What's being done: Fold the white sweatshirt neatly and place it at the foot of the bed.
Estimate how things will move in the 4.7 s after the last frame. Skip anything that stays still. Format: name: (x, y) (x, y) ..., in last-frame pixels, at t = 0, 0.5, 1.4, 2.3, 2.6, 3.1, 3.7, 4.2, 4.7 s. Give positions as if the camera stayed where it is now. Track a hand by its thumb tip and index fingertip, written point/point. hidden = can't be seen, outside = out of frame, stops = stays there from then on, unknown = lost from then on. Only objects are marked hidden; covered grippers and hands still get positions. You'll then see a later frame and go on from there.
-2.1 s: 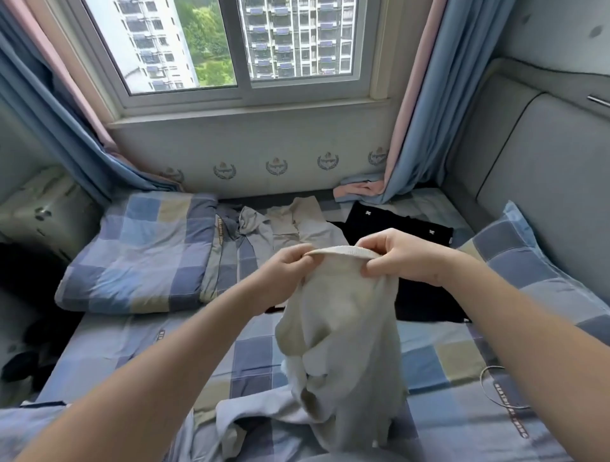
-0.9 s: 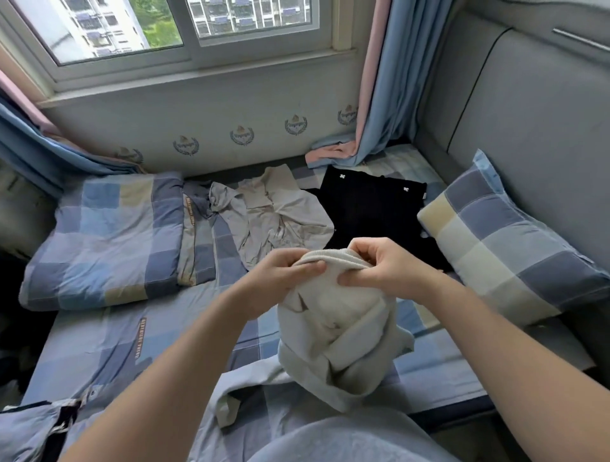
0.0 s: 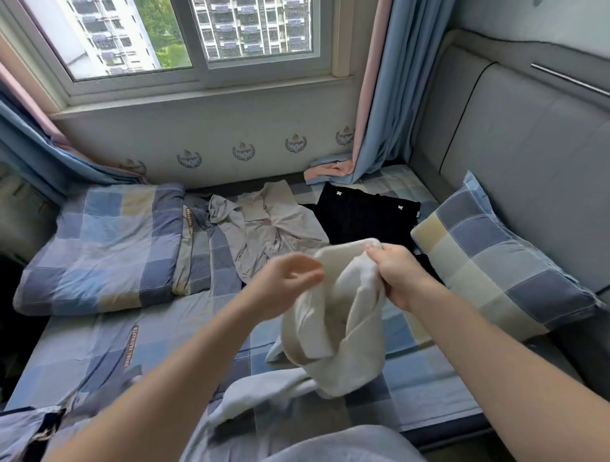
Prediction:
white sweatshirt: (335, 322) (340, 328) (278, 328) (282, 317) (259, 310) (268, 290) (311, 311) (293, 309) (295, 311)
left hand: (324, 278)/(323, 267) (317, 295)/(311, 303) (269, 213)/(244, 235) (284, 209)/(291, 215) (244, 207)/(233, 216) (204, 208)/(160, 184) (276, 206)/(275, 223) (278, 260)/(266, 223) (269, 211)/(281, 227)
right hand: (366, 248)/(360, 261) (362, 206)/(363, 214) (315, 301)/(316, 303) (275, 286)/(275, 259) (315, 306)/(316, 309) (313, 249)/(308, 258) (326, 286)/(325, 280) (314, 241)/(302, 232) (354, 210)/(350, 187)

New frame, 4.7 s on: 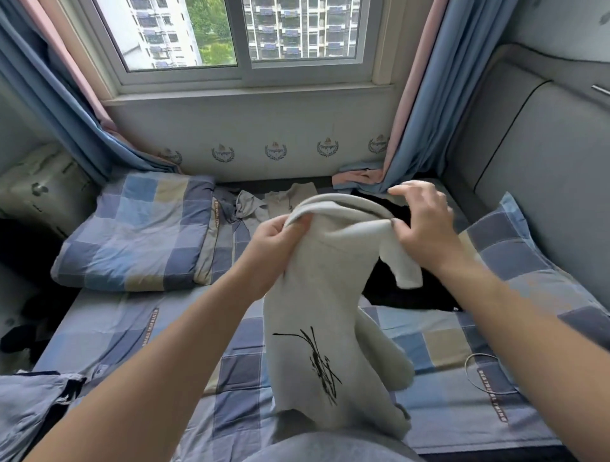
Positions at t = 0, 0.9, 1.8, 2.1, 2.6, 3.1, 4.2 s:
white sweatshirt: (324, 314) (339, 304) (318, 303) (295, 337) (351, 295) (329, 290) (196, 283)
left hand: (311, 212)/(319, 229) (290, 226)/(276, 221) (303, 215)/(312, 225) (300, 221)/(304, 227) (300, 296)/(300, 293) (266, 196)/(273, 211) (131, 234)/(107, 213)
right hand: (392, 220)/(391, 196) (384, 208)/(374, 232) (380, 218)/(407, 185) (317, 260)/(318, 257) (372, 180)/(355, 186) (387, 223)/(402, 210) (253, 218)/(271, 230)

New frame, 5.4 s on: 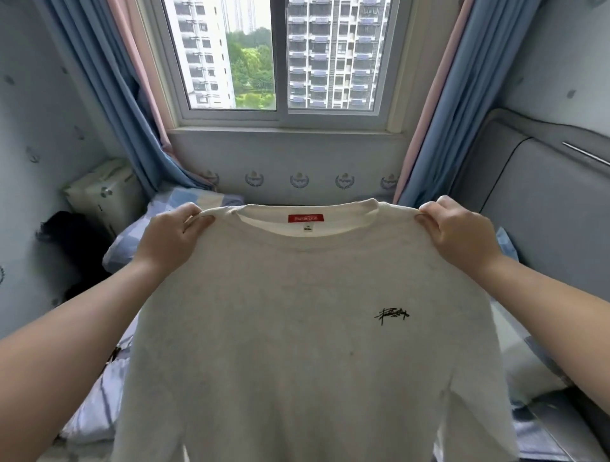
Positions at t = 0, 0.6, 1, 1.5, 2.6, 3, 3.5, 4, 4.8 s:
white sweatshirt: (310, 348) (301, 298) (304, 324) (304, 326) (311, 331) (310, 333) (306, 333) (304, 333) (270, 309)
left hand: (211, 213)/(203, 225) (273, 241)/(266, 233) (284, 339)/(280, 328) (322, 414)/(319, 390) (278, 384)/(260, 377) (259, 385)/(253, 394) (236, 366)/(219, 363) (223, 335)/(221, 333) (163, 305)/(144, 312)
right hand: (419, 210)/(423, 213) (337, 242)/(344, 232) (333, 333)/(339, 318) (364, 393)/(370, 378) (340, 392)/(337, 374) (290, 403)/(280, 385) (280, 376)/(279, 368) (266, 345)/(269, 338) (220, 313)/(228, 302)

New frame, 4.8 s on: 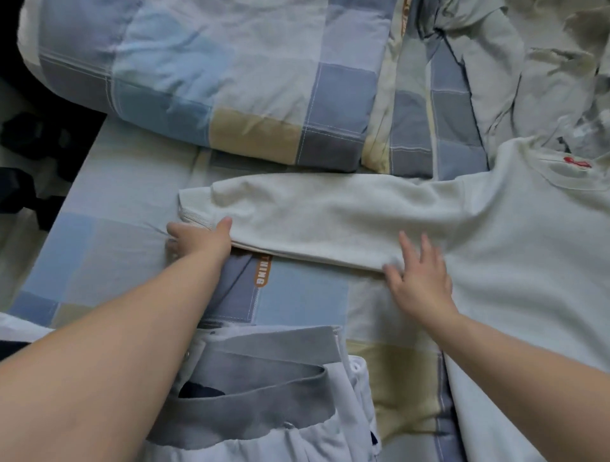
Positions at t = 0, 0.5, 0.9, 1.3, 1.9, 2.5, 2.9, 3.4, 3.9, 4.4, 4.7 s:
white sweatshirt: (543, 281) (502, 259) (559, 321) (559, 321) outside outside outside outside outside outside outside
left hand: (228, 219)/(181, 229) (200, 224)/(163, 214) (369, 263)/(361, 234) (548, 365)/(524, 322) outside outside outside outside outside outside outside
right hand: (387, 263)/(402, 232) (277, 250)/(274, 235) (483, 277)/(501, 251) (590, 346)/(567, 309) outside outside outside outside outside outside outside

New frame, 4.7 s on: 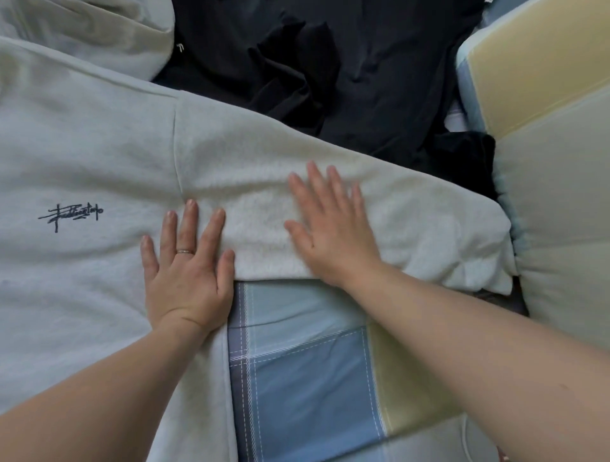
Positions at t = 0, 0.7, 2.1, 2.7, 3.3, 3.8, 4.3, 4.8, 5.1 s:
white sweatshirt: (62, 286) (62, 286) outside outside outside outside outside outside outside
left hand: (225, 251)/(215, 209) (227, 249)/(217, 211) outside outside outside outside outside outside outside
right hand: (293, 218)/(300, 173) (404, 293)/(415, 249) outside outside outside outside outside outside outside

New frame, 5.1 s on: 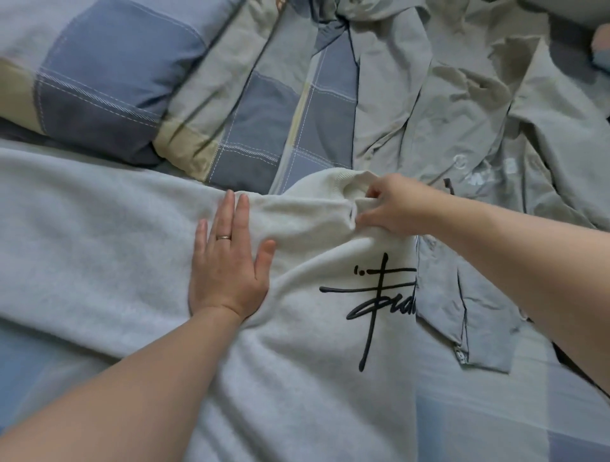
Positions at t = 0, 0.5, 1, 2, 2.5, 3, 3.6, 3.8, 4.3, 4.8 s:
white sweatshirt: (310, 371) (319, 368) (312, 371) (312, 371) (298, 352) (300, 354) (299, 393) (300, 407) (294, 374) (296, 360)
left hand: (266, 238)/(239, 196) (258, 232)/(232, 196) (255, 231)/(230, 198) (299, 388)/(290, 331) outside outside outside outside outside outside
right hand: (353, 219)/(364, 206) (313, 209)/(315, 195) (310, 250)/(292, 219) outside/(386, 445) outside outside outside outside outside outside

